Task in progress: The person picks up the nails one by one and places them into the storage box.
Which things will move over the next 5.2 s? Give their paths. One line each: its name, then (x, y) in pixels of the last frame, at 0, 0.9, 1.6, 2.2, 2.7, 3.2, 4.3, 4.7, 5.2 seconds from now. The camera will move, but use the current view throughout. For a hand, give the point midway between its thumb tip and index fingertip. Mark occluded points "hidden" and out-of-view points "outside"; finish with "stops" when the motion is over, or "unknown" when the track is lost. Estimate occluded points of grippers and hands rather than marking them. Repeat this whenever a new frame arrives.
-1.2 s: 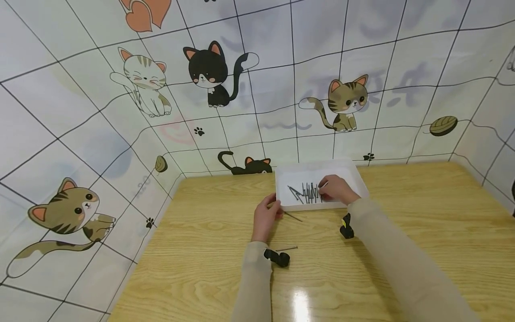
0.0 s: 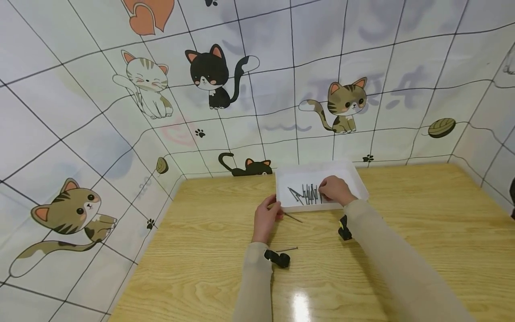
right hand: (323, 189) (310, 192) (307, 203) (290, 228) (286, 240) (286, 248) (294, 251) (295, 248) (298, 235)

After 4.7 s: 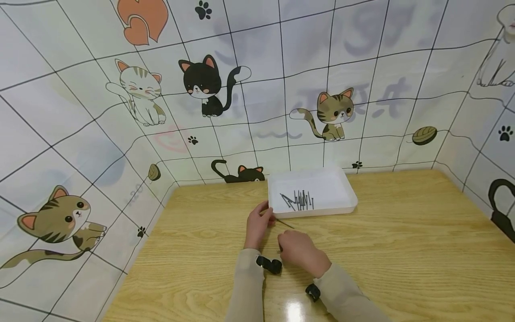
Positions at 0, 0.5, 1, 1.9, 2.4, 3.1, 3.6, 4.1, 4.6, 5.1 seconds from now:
dark metal nail: hidden hidden hidden (322, 184) (320, 188) (314, 191) (314, 194) stops
right hand: (287, 253) (289, 240) (304, 217) (322, 188) (319, 189) (315, 191) (315, 191) (315, 189) (316, 185) (308, 192)

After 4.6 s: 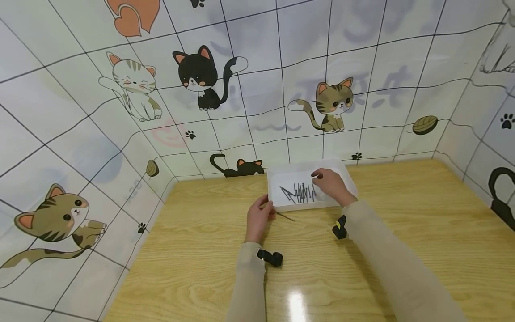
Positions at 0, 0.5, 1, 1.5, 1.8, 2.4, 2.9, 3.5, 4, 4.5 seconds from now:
dark metal nail: (285, 216) (285, 216) (285, 216) (285, 216) (285, 216) (285, 216) (282, 217) (281, 230) (285, 230) hidden
right hand: (315, 178) (308, 185) (303, 194) (296, 203) (292, 210) (286, 222) (284, 224) (282, 227) (291, 230) (291, 226)

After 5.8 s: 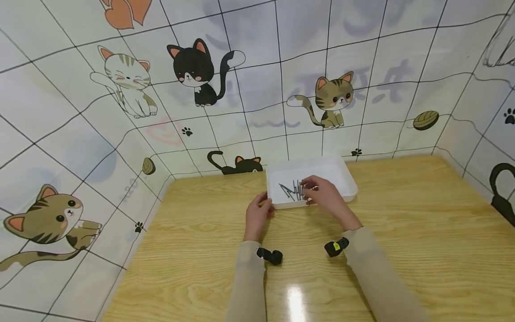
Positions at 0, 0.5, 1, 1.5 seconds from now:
dark metal nail: (303, 188) (318, 180) (320, 184) (319, 187)
right hand: (305, 187) (320, 172) (322, 179) (321, 182)

